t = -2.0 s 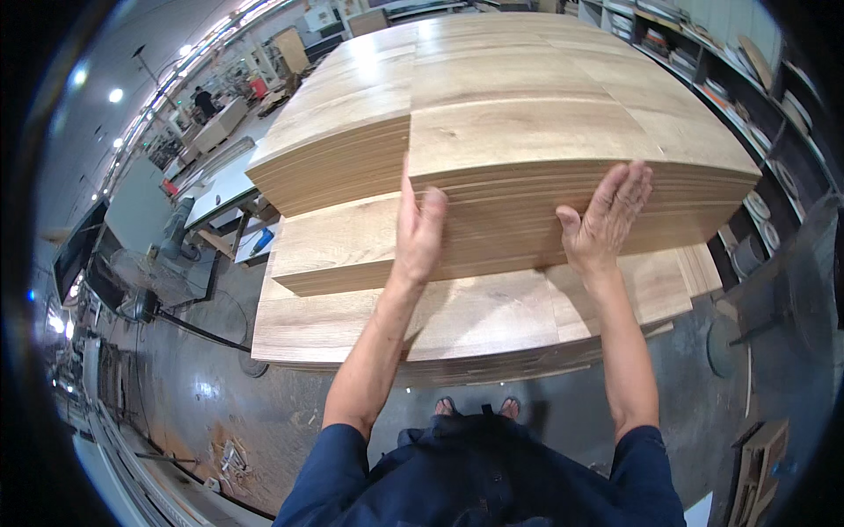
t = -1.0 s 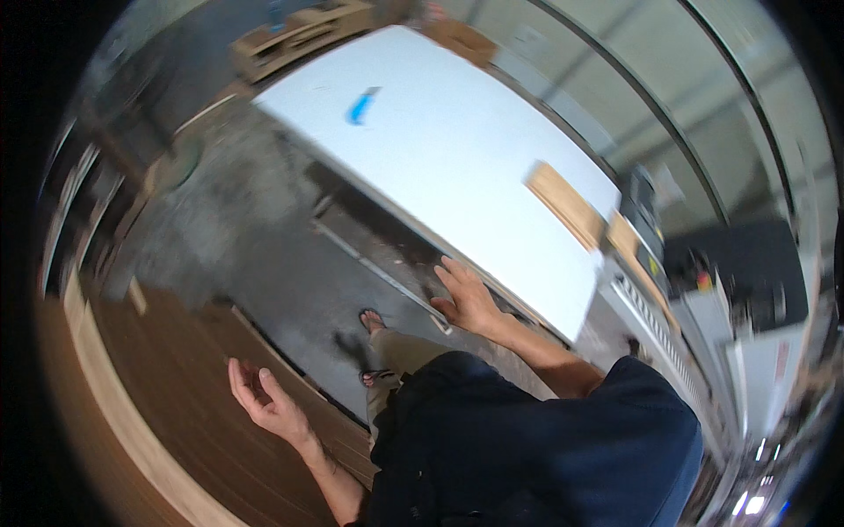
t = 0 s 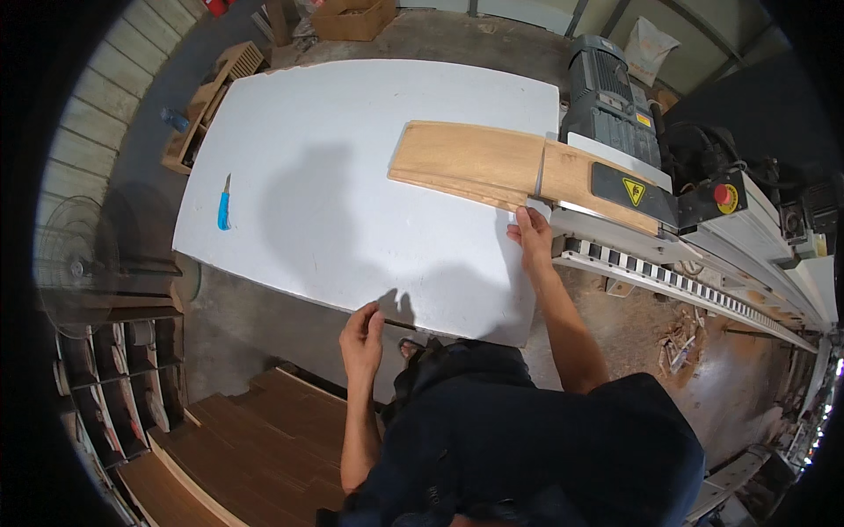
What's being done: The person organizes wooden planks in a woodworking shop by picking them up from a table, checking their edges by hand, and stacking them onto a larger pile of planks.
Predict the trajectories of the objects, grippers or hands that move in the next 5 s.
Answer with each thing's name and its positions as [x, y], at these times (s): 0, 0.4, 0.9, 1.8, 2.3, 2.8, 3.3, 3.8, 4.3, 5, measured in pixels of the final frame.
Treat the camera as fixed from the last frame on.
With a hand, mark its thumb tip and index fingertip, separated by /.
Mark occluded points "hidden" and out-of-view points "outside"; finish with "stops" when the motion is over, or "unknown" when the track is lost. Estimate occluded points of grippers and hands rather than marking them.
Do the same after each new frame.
stack of wooden planks: [462, 167] [454, 161] [460, 173] [409, 178] [456, 192] [450, 186] [450, 197] [441, 193] [442, 196] [443, 201]
light wooden plank: [580, 184] [580, 184] [580, 184] [517, 201] [459, 184] [452, 183] hidden hidden hidden hidden
light wooden plank: hidden hidden hidden hidden hidden hidden [686, 246] [686, 246] [686, 246] [662, 263]
left hand: [378, 314]/[374, 306] [379, 194]/[369, 186] [408, 172]/[403, 172] [455, 208]/[459, 200] [395, 180]/[402, 173] [402, 182]/[399, 181] [390, 192]/[389, 183] [482, 203]/[477, 169] unknown
right hand: [517, 209]/[519, 210] [511, 197]/[519, 197] [522, 210]/[522, 214] [463, 227]/[463, 231] [529, 217]/[524, 223] [519, 208]/[519, 213] [508, 222]/[508, 234] [501, 218]/[502, 221] [527, 203]/[518, 208] [551, 169]/[540, 176]

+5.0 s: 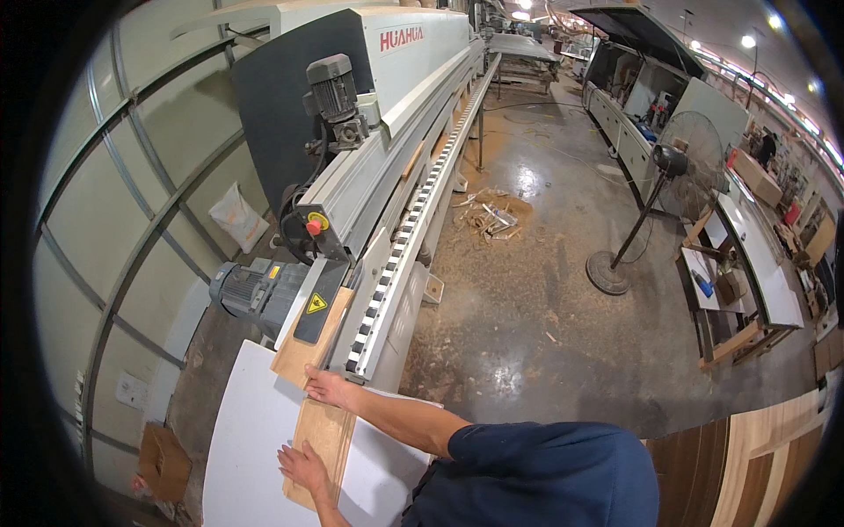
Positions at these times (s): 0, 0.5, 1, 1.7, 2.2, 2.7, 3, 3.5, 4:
stack of wooden planks: [320, 451] [320, 451] [320, 451] [315, 459] [308, 460] [297, 471] [297, 471] [297, 471] [294, 461]
light wooden plank: [309, 343] [328, 366] [329, 427] [308, 451] [256, 473] hidden hidden hidden hidden
light wooden plank: hidden hidden hidden [357, 268] [357, 268] [327, 323] [330, 343] [319, 430] [316, 449]
left hand: [304, 445]/[283, 449] [299, 423]/[298, 419] [301, 470]/[294, 465] [316, 467]/[295, 464] [310, 494]/[290, 504] [315, 497]/[295, 500] [326, 464]/[314, 462] [311, 479]/[302, 472] [313, 473]/[287, 476]
right hand: [304, 367]/[309, 377] [308, 411]/[314, 414] [325, 394]/[333, 400] [312, 465]/[302, 438] [331, 407]/[333, 384] [319, 354]/[324, 368] [324, 379]/[328, 382] [336, 471]/[343, 472] [316, 469]/[298, 441]

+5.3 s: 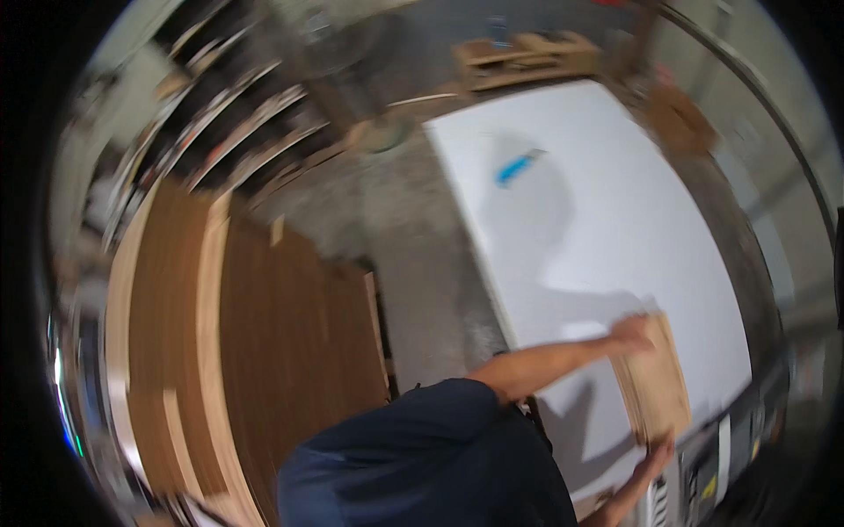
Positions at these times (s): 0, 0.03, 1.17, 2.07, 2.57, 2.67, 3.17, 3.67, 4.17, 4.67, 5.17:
stack of wooden planks: [651, 378] [650, 380] [668, 404] [654, 380] [656, 383] [654, 383] [672, 386] [655, 393] [668, 405] [665, 402] [667, 397]
light wooden plank: hidden hidden [704, 476] [684, 452] [655, 380] [656, 381] [659, 377] hidden hidden hidden hidden
left hand: [646, 349]/[646, 327] [647, 350]/[646, 327] [623, 345]/[622, 325] [618, 346]/[620, 328] [627, 355]/[621, 327] [625, 355]/[620, 328] [623, 347]/[626, 331] [624, 338]/[614, 326] [612, 344]/[632, 315] [605, 355]/[629, 306] [594, 348]/[621, 308]
right hand: [670, 433]/[666, 423] [671, 431]/[668, 422] [663, 420]/[653, 417] [663, 454]/[663, 450] [619, 386]/[613, 380] [642, 376]/[649, 369] [659, 366]/[690, 370] [663, 408]/[649, 415] [646, 428]/[678, 424] [627, 429]/[668, 426] [620, 434]/[662, 429]

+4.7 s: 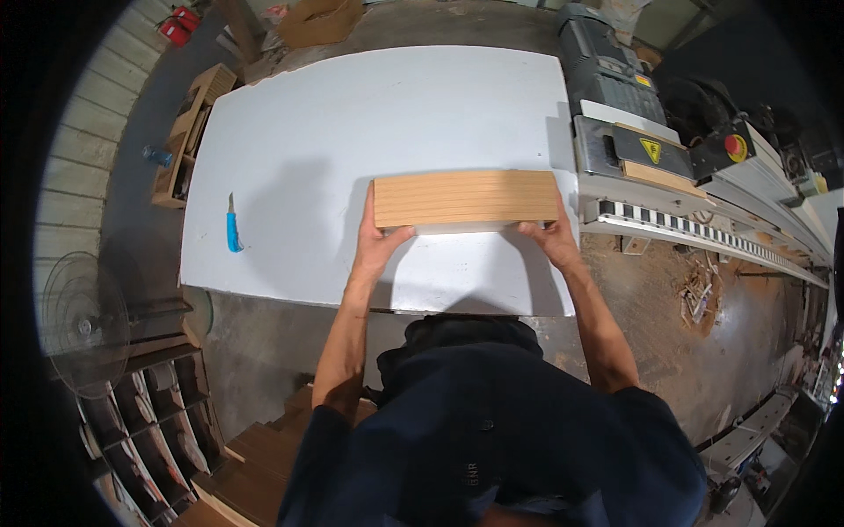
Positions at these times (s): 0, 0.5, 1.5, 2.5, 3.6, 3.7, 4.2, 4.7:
stack of wooden planks: [464, 200] [467, 205] [380, 443] outside outside outside stops
left hand: [414, 229]/[381, 181] [405, 236]/[381, 189] [406, 513]/[356, 511] outside outside outside outside outside
right hand: [516, 229]/[546, 177] [524, 236]/[547, 184] [404, 356]/[375, 332] outside outside outside outside outside

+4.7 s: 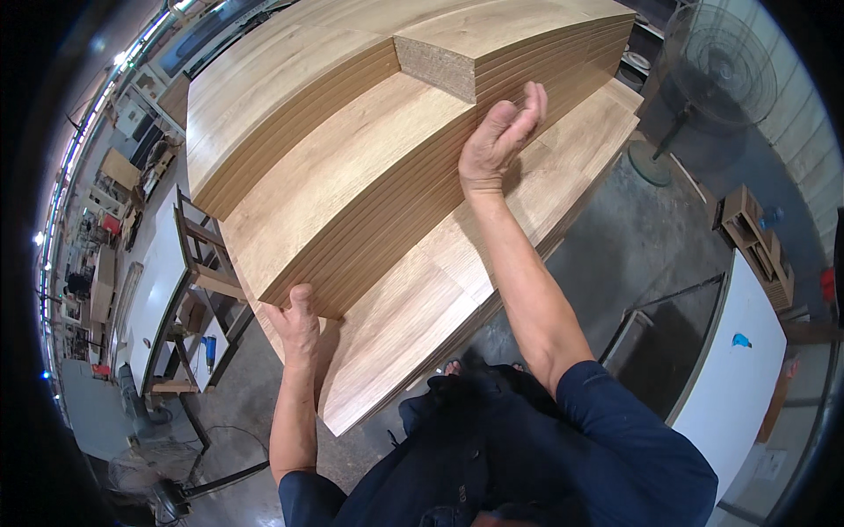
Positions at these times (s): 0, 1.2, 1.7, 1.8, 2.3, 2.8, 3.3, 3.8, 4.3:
stack of wooden planks: [350, 198] [362, 182] [336, 179] [336, 179] hidden hidden hidden hidden hidden
light wooden plank: hidden hidden [669, 525] [669, 525] [669, 525] [668, 513] [661, 508] [658, 508] [650, 505]
light wooden plank: hidden hidden hidden outside outside outside outside outside [669, 523]
left hand: [300, 290]/[274, 263] [225, 193]/[252, 174] [235, 372]/[229, 345] [283, 403]/[272, 375] [605, 415]/[610, 404] [658, 477]/[664, 473] [656, 489]/[676, 487] [658, 490]/[679, 486] [662, 486]/[682, 476]
right hand: [504, 102]/[533, 85] [511, 90]/[543, 73] [659, 319]/[676, 309] [663, 356]/[678, 351] [667, 488]/[674, 502] [658, 491]/[664, 507] [653, 488]/[653, 504] outside outside

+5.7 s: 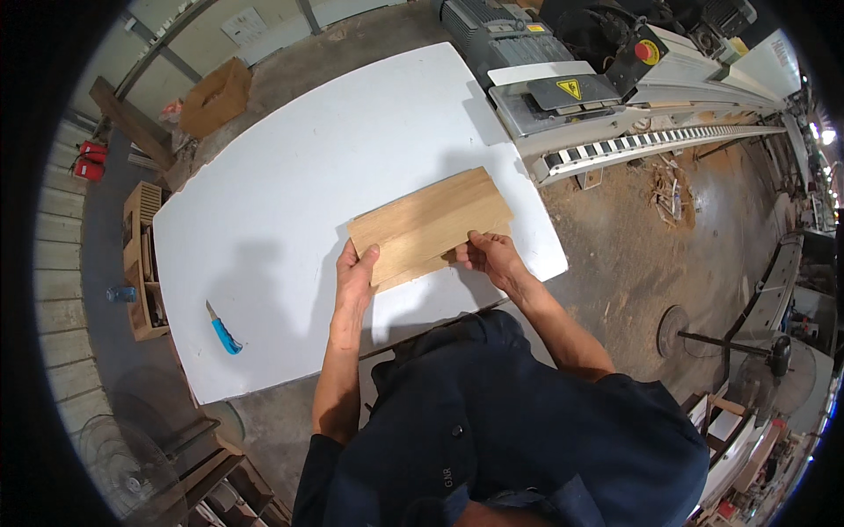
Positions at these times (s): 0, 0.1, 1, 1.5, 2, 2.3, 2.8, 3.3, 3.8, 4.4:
light wooden plank: hidden hidden [535, 103] [535, 103] [535, 103] [535, 103] [502, 130] [435, 228] [441, 226] [429, 231]
left hand: [377, 247]/[372, 232] [373, 252]/[368, 236] [416, 255]/[386, 224] [363, 257]/[330, 245] [374, 240]/[362, 244] [381, 263]/[367, 257] [407, 241]/[403, 230] [376, 250]/[379, 241] [407, 254]/[384, 225] [411, 255]/[381, 227]
right hand: [472, 231]/[467, 242] [467, 246]/[462, 258] [478, 215]/[489, 183] [494, 195]/[512, 173] [488, 209]/[492, 209] [487, 168]/[491, 182] [482, 163]/[477, 166] [401, 297]/[403, 309] [390, 261]/[396, 219] [483, 192]/[494, 187]

